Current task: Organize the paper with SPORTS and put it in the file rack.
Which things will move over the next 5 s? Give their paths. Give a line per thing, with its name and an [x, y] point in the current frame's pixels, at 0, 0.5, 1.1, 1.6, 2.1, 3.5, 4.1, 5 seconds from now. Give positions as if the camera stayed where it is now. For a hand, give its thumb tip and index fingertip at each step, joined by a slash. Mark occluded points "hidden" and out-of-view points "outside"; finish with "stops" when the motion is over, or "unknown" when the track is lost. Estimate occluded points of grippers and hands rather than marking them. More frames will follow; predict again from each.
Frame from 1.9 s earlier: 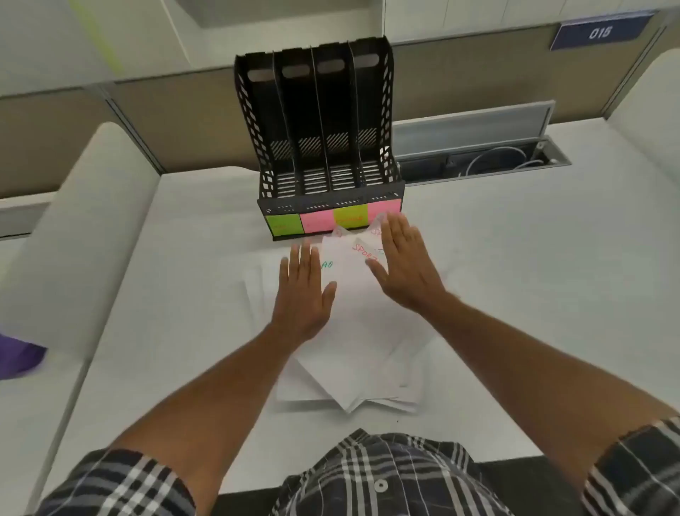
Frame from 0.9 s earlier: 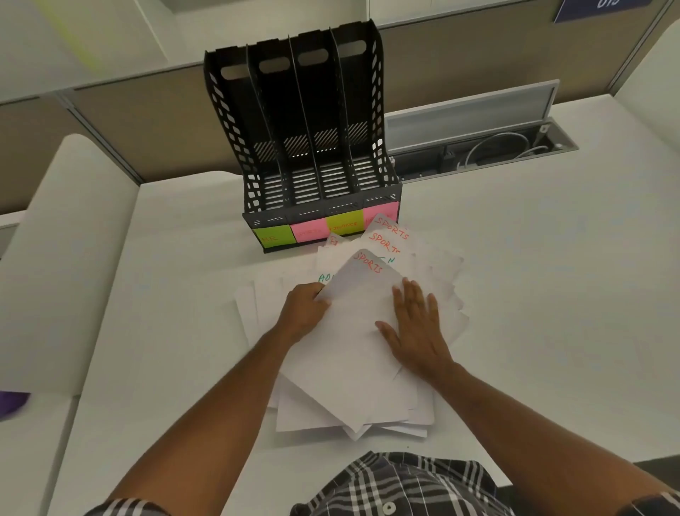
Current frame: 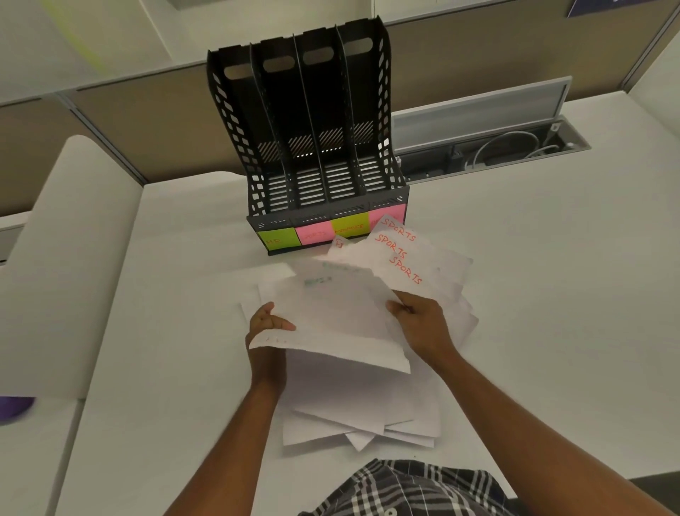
white SPORTS papers: [335, 378] [336, 362] [307, 358] [326, 349] [271, 285] [303, 259] [305, 262] [295, 264]
white SPORTS sheet: [409, 279] [409, 279] [411, 324] [449, 265] [344, 342] [337, 357] [282, 322] [300, 281]
white SPORTS sheet: [409, 255] [409, 255] [409, 255] hidden hidden [419, 195] [362, 350] [335, 385]
white SPORTS sheet: hidden hidden hidden hidden hidden [403, 317] [402, 325] [401, 331]
white ADMIN papers: [329, 298] [332, 285] [354, 402] hidden hidden hidden hidden hidden
left hand: [280, 316]/[293, 318] [283, 324]/[287, 307] [262, 322]/[246, 309] [274, 325]/[257, 292] [275, 305]/[293, 308] [288, 318]/[282, 304] [277, 311]/[288, 304] [275, 327]/[270, 315]
right hand: [392, 306]/[387, 290] [397, 319]/[379, 312] [455, 313]/[453, 305] [499, 169]/[486, 164] [374, 258]/[365, 258] [453, 123]/[452, 86] [380, 279]/[374, 271] [413, 284]/[413, 270]

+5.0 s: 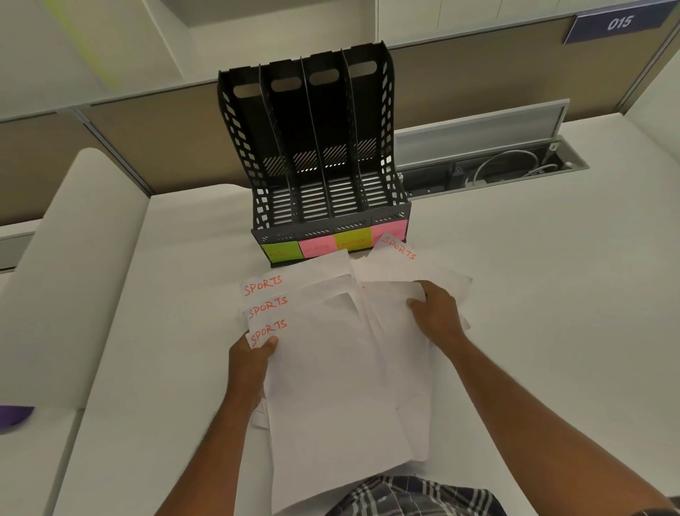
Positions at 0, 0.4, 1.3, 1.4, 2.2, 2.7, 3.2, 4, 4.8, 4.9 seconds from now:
white SPORTS papers: [297, 277] [291, 275] [300, 269] [297, 269] [335, 367] [266, 296] [333, 368] [315, 310] [302, 214] [317, 212]
white SPORTS sheet: [303, 295] [297, 294] [305, 290] [301, 291] [293, 287] [265, 295] [298, 283] [281, 214] [292, 162] [309, 154]
white SPORTS sheet: [335, 399] [337, 393] [277, 317] [277, 320] [278, 313] [269, 319] [305, 301] [290, 243] [292, 202] [298, 199]
white SPORTS sheet: [402, 346] [405, 323] [358, 396] [353, 392] [347, 392] [289, 376] [315, 316] [294, 262] [277, 227] [284, 224]
white SPORTS sheet: [420, 271] [420, 271] [420, 271] [420, 271] [418, 240] [373, 367] [366, 417] [328, 370] [302, 293] [309, 296]
left hand: [276, 339]/[271, 328] [276, 342]/[269, 329] [286, 334]/[284, 321] [286, 347]/[280, 327] [284, 348]/[277, 325] [290, 343]/[283, 319] [270, 329]/[276, 316] [269, 296]/[264, 274] [264, 260]/[262, 238] [269, 261]/[271, 241]
right hand: [413, 299]/[414, 285] [437, 258]/[431, 248] [363, 314]/[351, 306] [385, 289]/[393, 275] [508, 165]/[499, 163] [393, 247]/[389, 251] [373, 315]/[367, 317] [359, 268]/[355, 258] [370, 212]/[375, 193] [369, 216]/[372, 198]

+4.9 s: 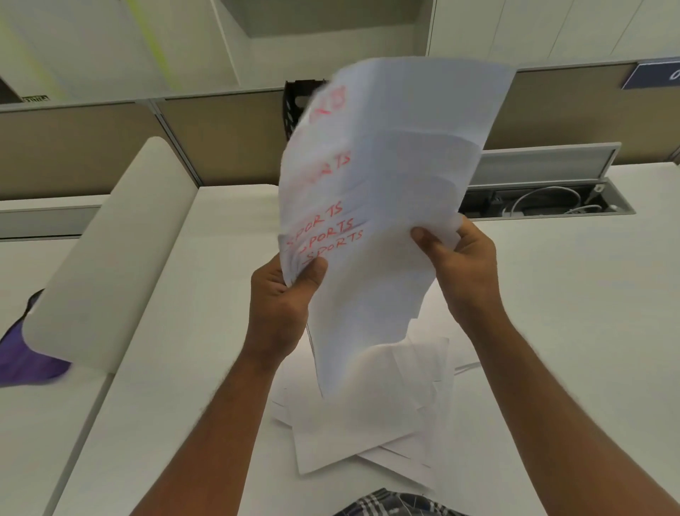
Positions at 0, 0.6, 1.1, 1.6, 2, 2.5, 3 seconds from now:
white SPORTS papers: [374, 218] [351, 290] [350, 304] [352, 276] [354, 153] [344, 138] [339, 181]
left hand: [321, 258]/[329, 239] [333, 312]/[322, 298] [331, 334]/[317, 313] [318, 287]/[320, 278] [357, 134]/[321, 117] [346, 133]/[357, 143] [332, 213]/[335, 204]
right hand: [417, 230]/[421, 214] [385, 293]/[389, 288] [374, 315]/[382, 295] [390, 291]/[393, 281] [379, 185]/[377, 199] [363, 183]/[359, 179] [373, 226]/[369, 229]

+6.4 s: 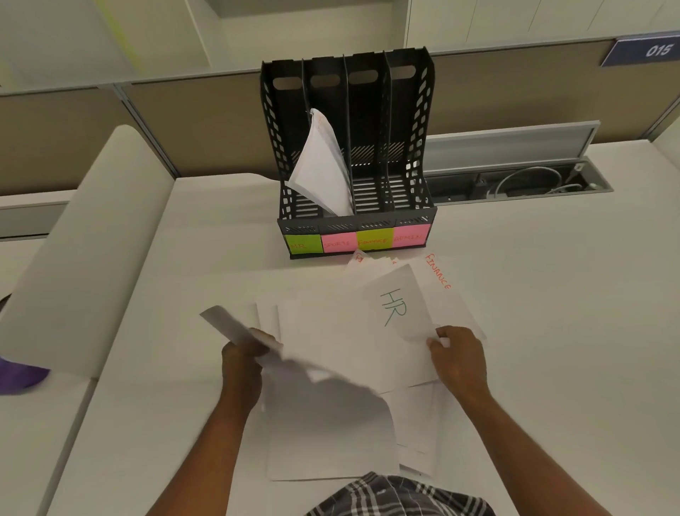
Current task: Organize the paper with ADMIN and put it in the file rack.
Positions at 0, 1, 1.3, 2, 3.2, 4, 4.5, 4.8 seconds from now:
white ADMIN papers: [324, 404] [344, 374] [335, 399] [327, 418] [327, 415] [331, 414] stops
white ADMIN sheet: hidden hidden hidden hidden hidden [369, 305] [396, 295] [414, 288]
white HR sheet: [377, 330] [401, 347] [402, 373] [406, 387] stops
left hand: [265, 348]/[270, 343] [287, 346]/[285, 327] [273, 355]/[277, 341] [256, 344]/[266, 354] [262, 349]/[266, 350] [265, 344]/[270, 345] stops
right hand: [432, 339]/[430, 338] [403, 337]/[397, 328] [400, 341]/[390, 334] [416, 333]/[421, 313] [457, 318]/[464, 310] [384, 347]/[377, 335] [453, 315]/[458, 298] [457, 309]/[448, 300]

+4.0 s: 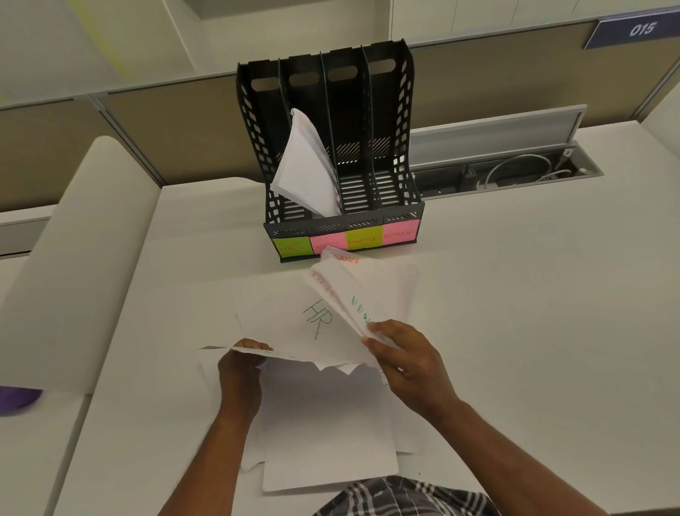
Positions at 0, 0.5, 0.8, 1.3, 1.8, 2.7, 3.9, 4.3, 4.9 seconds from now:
white ADMIN papers: [324, 420] [324, 418] [326, 415] [331, 408] [341, 376] [333, 302] [337, 373] stops
white ADMIN sheet: [359, 306] [385, 295] [404, 287] [432, 274] [465, 229] [360, 395] [348, 392] stops
left hand: [257, 351]/[262, 352] [256, 352]/[261, 350] [259, 352]/[263, 347] [271, 354]/[273, 342] [290, 327]/[291, 316] [307, 328]/[309, 318] [288, 347]/[285, 334] stops
right hand: [376, 348]/[368, 336] [445, 310]/[451, 293] [450, 304]/[441, 296] [442, 258]/[437, 261] [498, 154]/[474, 163] [380, 301]/[377, 310] [409, 304]/[419, 291] [421, 275]/[396, 283] [389, 299]/[421, 272]

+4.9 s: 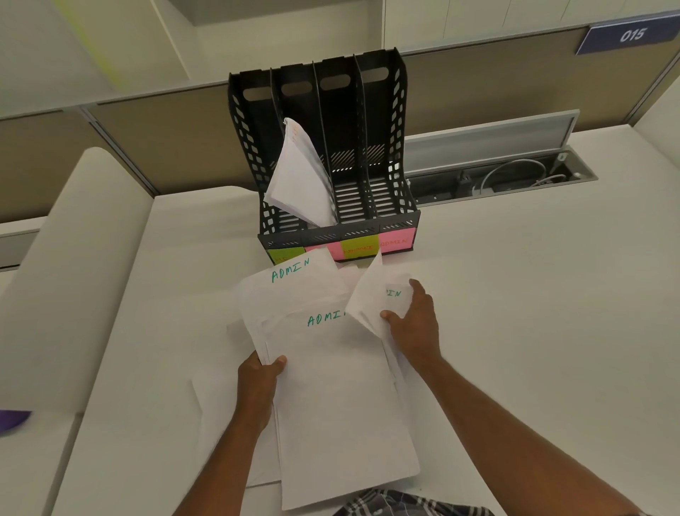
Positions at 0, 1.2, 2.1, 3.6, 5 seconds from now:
white ADMIN papers: [338, 388] [337, 385] [316, 362] [343, 394] [348, 388]
white ADMIN sheet: [395, 300] [476, 218] [359, 388] [358, 409] [360, 408]
left hand: [284, 359]/[278, 346] [289, 353]/[261, 321] [279, 326]/[278, 337] [287, 354]/[293, 349] [299, 363]/[281, 338]
right hand: [386, 309]/[418, 281] [562, 83]/[545, 72] [400, 316]/[402, 317] [376, 288]/[369, 277] [391, 292]/[375, 309]

